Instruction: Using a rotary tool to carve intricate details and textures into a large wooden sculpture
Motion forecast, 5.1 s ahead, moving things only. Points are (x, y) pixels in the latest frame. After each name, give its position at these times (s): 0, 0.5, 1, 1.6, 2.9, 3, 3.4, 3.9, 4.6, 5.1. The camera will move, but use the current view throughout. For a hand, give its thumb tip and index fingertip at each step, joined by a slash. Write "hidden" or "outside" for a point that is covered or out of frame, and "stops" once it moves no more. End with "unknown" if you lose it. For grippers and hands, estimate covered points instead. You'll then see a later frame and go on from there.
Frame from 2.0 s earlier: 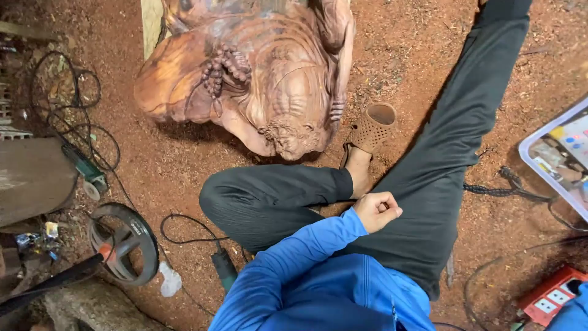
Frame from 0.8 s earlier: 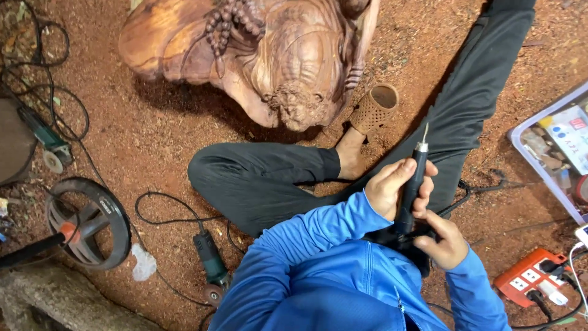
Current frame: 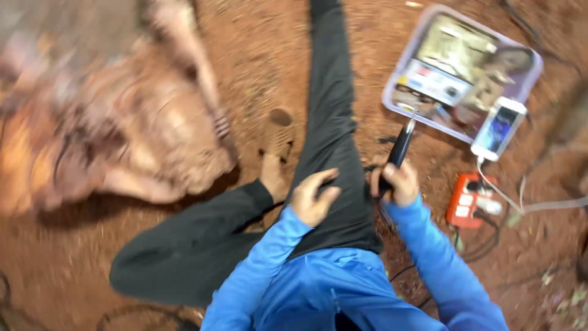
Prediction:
black rotary carving handpiece: (397, 154) (461, 73) (470, 71) (352, 157) (157, 258) (168, 248) (221, 216) (270, 211) (331, 204) (316, 203)
white smartphone: (498, 129) (498, 129) (498, 129) (498, 129) (446, 53) (444, 53) (446, 85) stops
left hand: (337, 190)/(336, 172) (318, 179)/(320, 173) (309, 178)/(313, 175) (343, 152)/(353, 146) (134, 250)/(151, 246) (137, 252)/(155, 228) (203, 218)/(219, 197) (198, 236)/(223, 214) (315, 191)/(332, 180) (313, 196)/(320, 180)
right hand: (388, 169)/(378, 162) (446, 86)/(443, 93) (456, 84)/(459, 86) (350, 179)/(366, 140) (422, 73)/(470, 36) (422, 71)/(469, 36) (487, 71)/(533, 52) (361, 147)/(363, 141) (374, 196)/(370, 187) (337, 222)/(325, 210)

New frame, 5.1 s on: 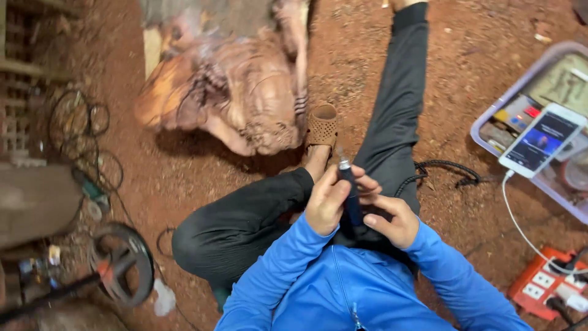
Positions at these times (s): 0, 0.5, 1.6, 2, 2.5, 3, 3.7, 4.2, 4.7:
black rotary carving handpiece: (350, 193) (353, 181) (417, 134) (410, 136) (487, 169) (540, 162) (531, 133) (432, 147) (392, 142)
green angle grinder with brown disc: (221, 294) (221, 294) (221, 294) (221, 294) (221, 294) (216, 313) (182, 296) stops
left hand: (347, 182)/(361, 173) (273, 295)/(260, 244) (285, 233)/(290, 235) (279, 225)/(283, 227) (280, 261)/(274, 259) (229, 326)/(231, 320) (231, 285)/(217, 294) (250, 213)/(255, 207) (238, 203)/(239, 193)
right hand: (365, 220)/(358, 205) (342, 204)/(342, 210) (405, 145)/(401, 129) (396, 148)/(403, 136) (468, 165)/(481, 161) (510, 163)/(524, 160) (524, 141)/(518, 116) (429, 158)/(420, 150) (384, 171)/(379, 166)

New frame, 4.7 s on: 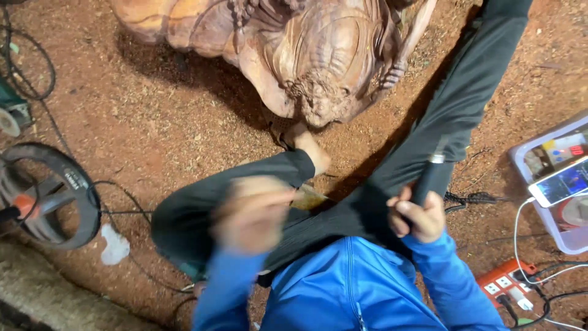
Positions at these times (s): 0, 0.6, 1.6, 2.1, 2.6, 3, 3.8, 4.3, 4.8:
black rotary carving handpiece: (425, 184) (412, 163) (426, 96) (439, 85) (405, 118) (389, 140) (414, 113) stops
large carved wooden sculpture: (294, 46) (294, 46) (290, 22) (296, 18) outside stops
left hand: (271, 203)/(281, 195) (256, 114)/(264, 108) outside outside/(176, 5) (272, 56)/(264, 45) (397, 131)/(410, 133) (412, 90)/(428, 106) stops
right hand: (403, 206)/(401, 200) (389, 175)/(383, 177) (397, 101)/(402, 105) (404, 82)/(413, 91) (376, 134)/(387, 120) (358, 165)/(365, 153) (537, 212)/(550, 201) (526, 206)/(543, 200) (548, 236)/(567, 234)

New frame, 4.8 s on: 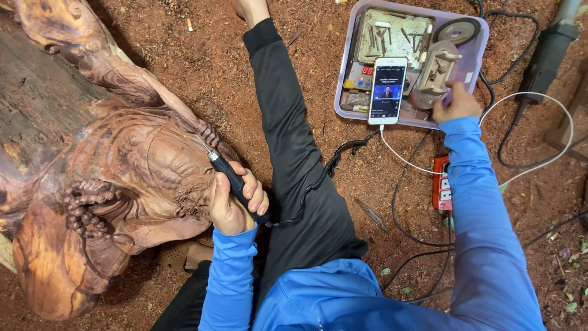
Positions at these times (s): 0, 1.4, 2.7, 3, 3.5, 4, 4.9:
black rotary carving handpiece: (236, 186) (249, 186) (253, 187) (250, 187) (251, 185) (251, 180) (184, 52)
left hand: (218, 174)/(239, 170) (234, 177)/(255, 174) (238, 178)/(259, 175) (236, 179)/(255, 174) (235, 176)/(255, 171) (231, 168)/(249, 160) (157, 25)/(175, 22)
right hand: (442, 96)/(449, 83) (439, 107)/(436, 97) (431, 106)/(438, 105) (431, 105)/(440, 103) (430, 108)/(436, 105) (435, 116)/(442, 111) outside

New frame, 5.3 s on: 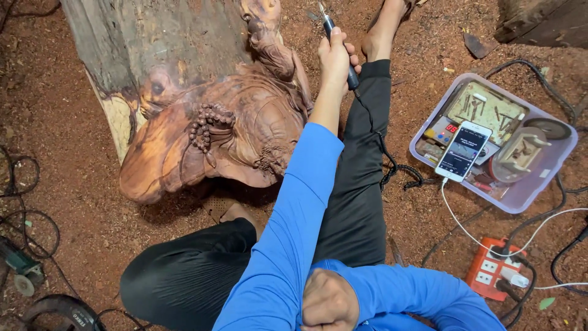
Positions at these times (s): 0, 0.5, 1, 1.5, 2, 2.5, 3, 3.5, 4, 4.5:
black rotary carving handpiece: (339, 52) (338, 114) (336, 110) (403, 43) (437, 28) (370, 123) (344, 129) (338, 120) stops
left hand: (333, 30)/(345, 35) (333, 88)/(346, 92) (341, 104)/(344, 97) (412, 273)/(403, 247) outside (337, 123)/(351, 111) (338, 113)/(352, 113) (329, 109)/(346, 108) stops
right hand: (303, 322)/(331, 318) (343, 144)/(353, 116) (324, 131)/(325, 115) (381, 69)/(389, 65) (412, 48)/(421, 45) (353, 148)/(355, 143) (371, 163)/(369, 151) (505, 161)/(512, 147) (496, 157)/(505, 154) (502, 158)/(512, 148)

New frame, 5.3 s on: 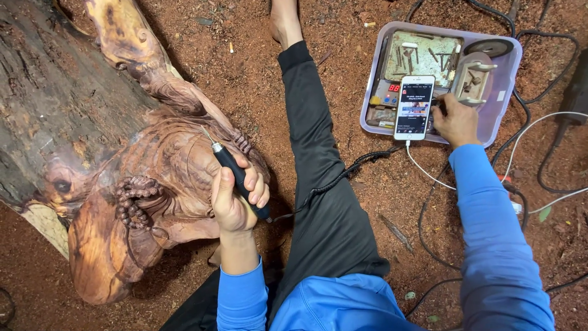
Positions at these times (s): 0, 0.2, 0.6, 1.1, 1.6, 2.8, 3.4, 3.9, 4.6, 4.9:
black rotary carving handpiece: (239, 179) (237, 180) (237, 180) (238, 179) (278, 175) (303, 185) (277, 201) (271, 188) (263, 187) (264, 187)
left hand: (224, 169)/(241, 163) (222, 169)/(239, 163) (223, 168)/(241, 163) (225, 167)/(243, 162) (267, 161)/(284, 157) outside (259, 190)/(275, 188) (260, 180)/(269, 164) (247, 177)/(260, 174) (248, 178)/(261, 179)
right hand: (433, 108)/(438, 98) (432, 109)/(440, 99) (430, 110)/(436, 102) (437, 110)/(441, 101) (310, 203)/(313, 162) (307, 206)/(307, 158) (286, 214)/(280, 183) (276, 204)/(264, 174) (275, 201)/(264, 171) (278, 200)/(267, 170)

